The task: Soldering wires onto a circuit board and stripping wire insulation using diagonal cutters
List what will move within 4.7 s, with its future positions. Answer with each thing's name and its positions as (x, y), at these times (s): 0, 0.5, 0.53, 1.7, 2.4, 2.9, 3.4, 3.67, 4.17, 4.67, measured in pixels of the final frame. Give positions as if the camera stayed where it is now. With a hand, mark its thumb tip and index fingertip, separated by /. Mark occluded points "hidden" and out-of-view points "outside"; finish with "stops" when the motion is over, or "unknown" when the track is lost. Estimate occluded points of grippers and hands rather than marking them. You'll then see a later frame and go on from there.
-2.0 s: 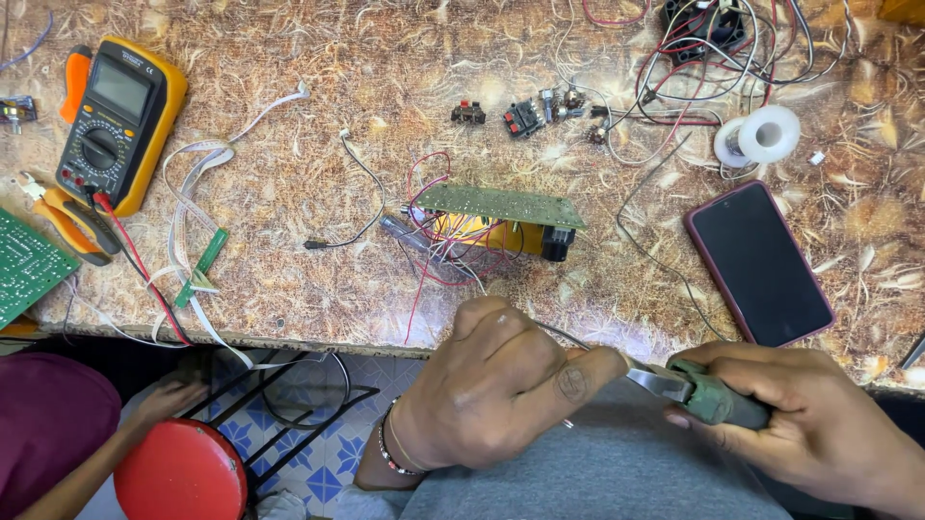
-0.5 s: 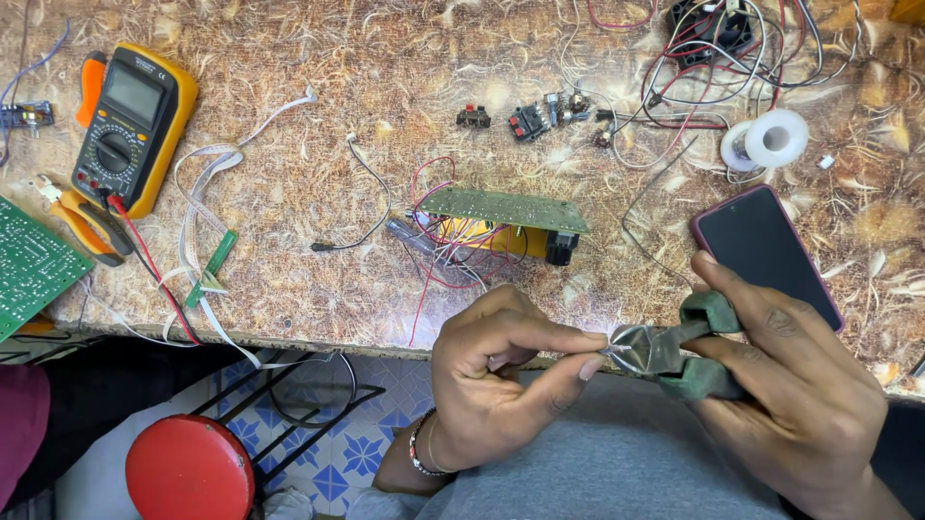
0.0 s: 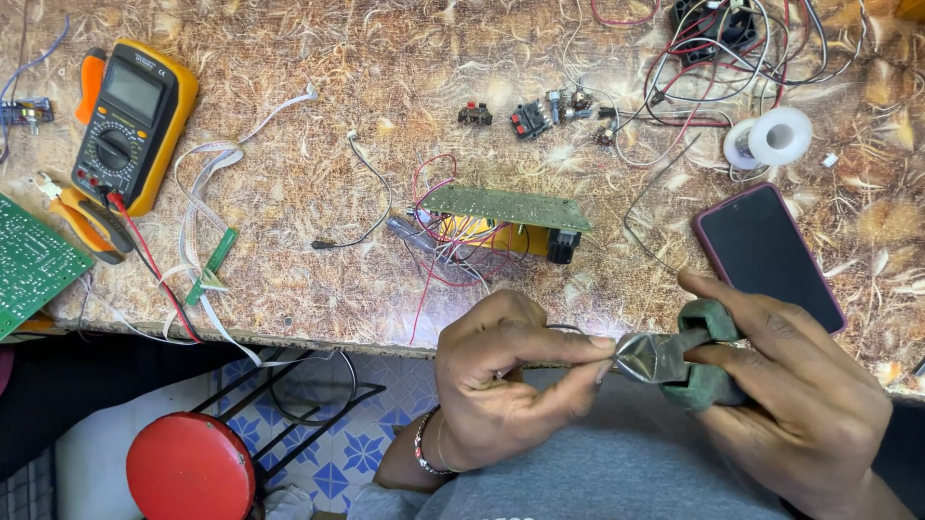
green-handled diagonal cutters: (697, 358) (701, 357) (701, 356) (664, 342) (647, 346) (655, 341) (666, 357) (657, 351) (659, 267) (625, 217)
short black wire: (564, 328) (554, 358) (553, 358) (536, 350) (570, 366) (575, 369) (580, 372) (582, 374) (559, 314) hidden
left hand: (606, 357)/(597, 342) (603, 356)/(588, 353) (602, 356)/(589, 355) (583, 350)/(594, 375) (581, 324)/(577, 357) (576, 343)/(569, 372) (588, 360)/(573, 380) (593, 326)/(584, 361) (540, 308)/(543, 344) (622, 330)/(636, 319)
right hand: (687, 370)/(694, 355) (696, 363)/(715, 354) (694, 362)/(714, 353) (634, 347)/(654, 351) (611, 356)/(627, 354) (617, 359)/(628, 347) (646, 373)/(657, 369) (616, 371)/(626, 360) (632, 301)/(626, 288) (659, 280)/(652, 254)

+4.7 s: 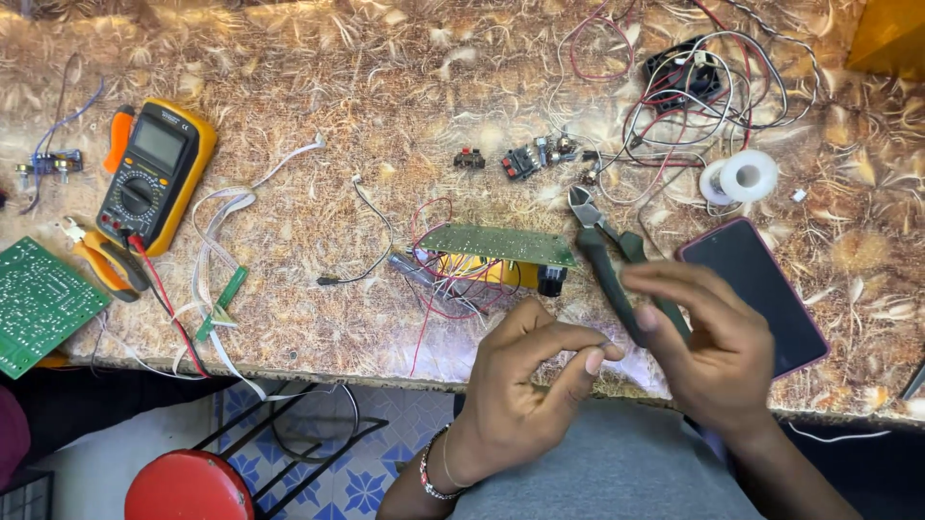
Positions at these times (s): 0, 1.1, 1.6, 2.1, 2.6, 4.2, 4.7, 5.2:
short black wire: hidden (531, 393) hidden hidden hidden hidden hidden (634, 321)
white solder spool: (740, 178) hidden hidden (691, 253) (642, 258) stops
left hand: (600, 358)/(614, 348) (573, 400)/(565, 390) (604, 391)/(601, 379) (621, 361)/(621, 344) (606, 329)/(601, 319) (642, 341)/(636, 333) (637, 333)/(625, 331) (643, 329)/(629, 326)

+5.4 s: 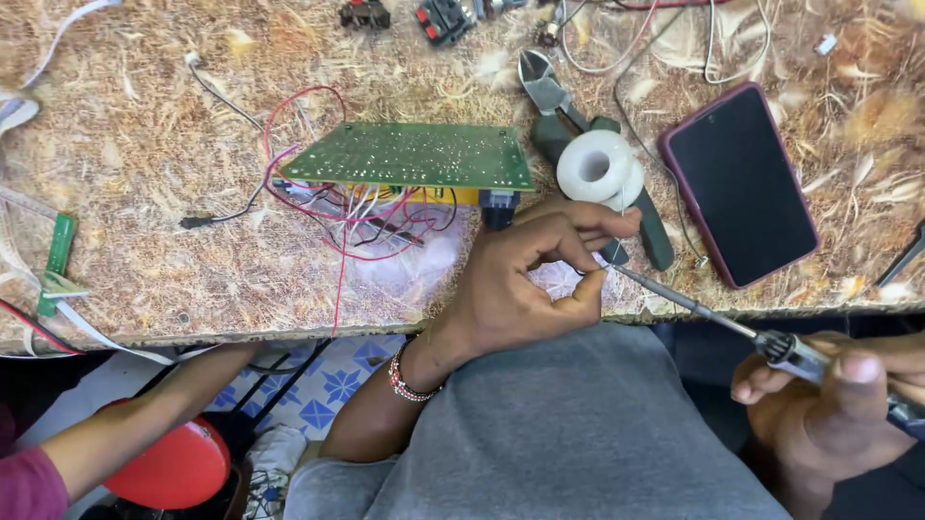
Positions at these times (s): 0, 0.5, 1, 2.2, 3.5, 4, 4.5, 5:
soldering iron: (785, 352) (781, 341) (777, 339) (780, 341) (812, 340) (788, 339) (777, 335) (774, 333)
right hand: (855, 353)/(800, 382) (851, 337)/(818, 361) (845, 333)/(811, 362) (847, 333)/(818, 351) (879, 346)/(826, 345) (857, 340)/(817, 345) (846, 334)/(808, 350) (845, 332)/(806, 346)

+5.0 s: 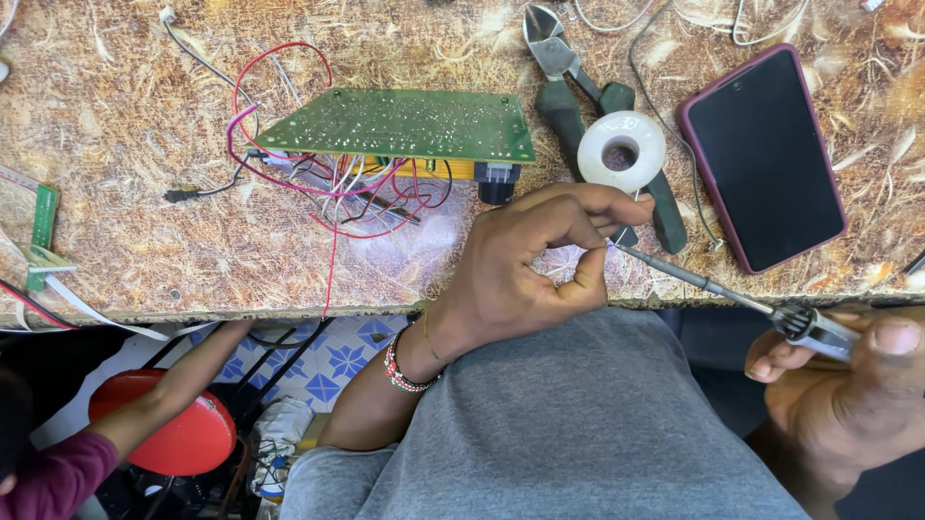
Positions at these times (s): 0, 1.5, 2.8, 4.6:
left hand: (608, 252)/(599, 263) (607, 253)/(602, 256) (605, 247)/(600, 257) (663, 371)/(662, 358)
right hand: (882, 326)/(834, 339) (904, 365)/(800, 359) (898, 348)/(810, 354) unknown

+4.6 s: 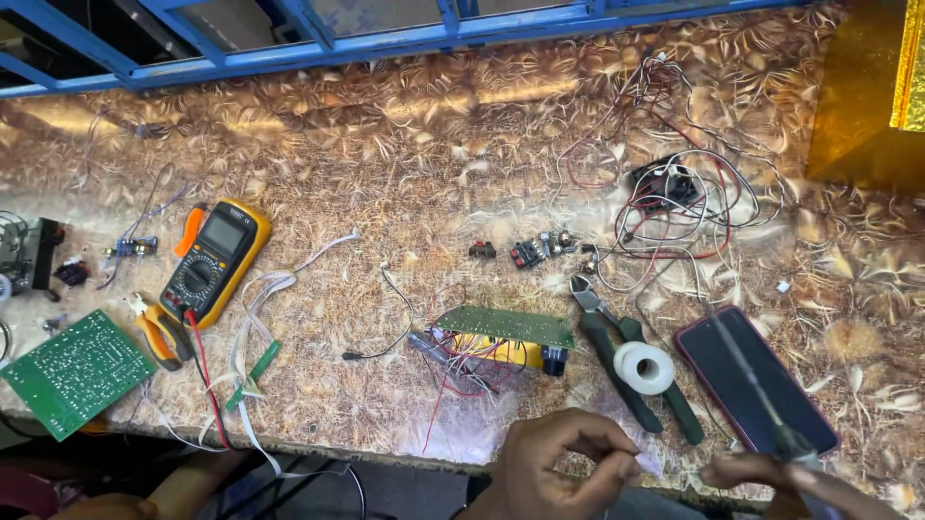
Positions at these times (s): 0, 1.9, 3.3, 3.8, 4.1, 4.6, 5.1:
short black wire: hidden (613, 397) hidden (576, 395) (584, 385) (531, 435) (544, 420)
soldering iron: hidden hidden hidden hidden hidden (703, 387) (752, 418)
left hand: (630, 454)/(629, 446) (621, 446)/(634, 402) unknown

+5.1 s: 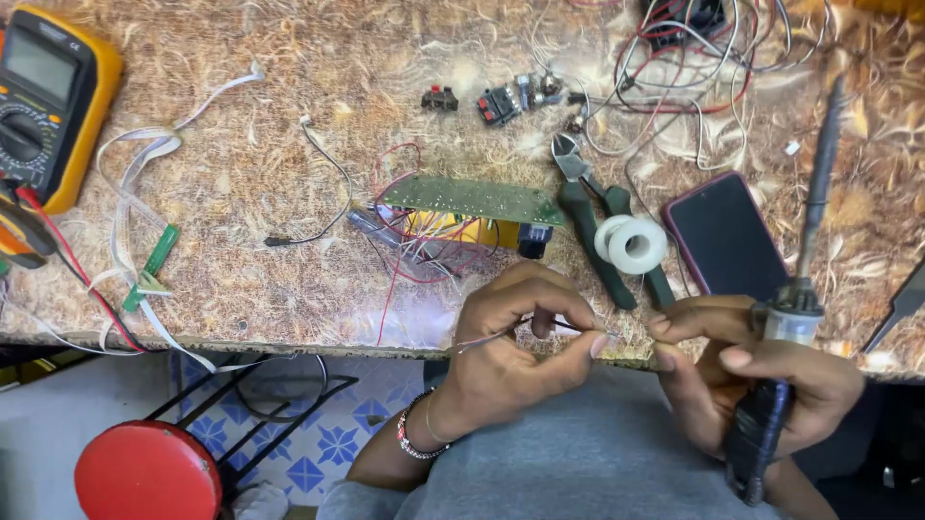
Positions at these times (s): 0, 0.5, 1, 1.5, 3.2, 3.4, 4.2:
short black wire: (535, 321) (551, 336) (584, 315) (579, 310) stops
soldering iron: (793, 312) (820, 403) (796, 408) (774, 394) (769, 396) (781, 423) (749, 421)
left hand: (603, 337)/(592, 329) (614, 331)/(613, 322) (635, 314)/(634, 305) (636, 305)/(637, 299) stops
right hand: (669, 356)/(725, 338) (882, 502)/(834, 399) (883, 452)/(815, 403) (862, 422)/(788, 383) (846, 446)/(792, 385) (801, 426)/(764, 430) (780, 441)/(771, 425)

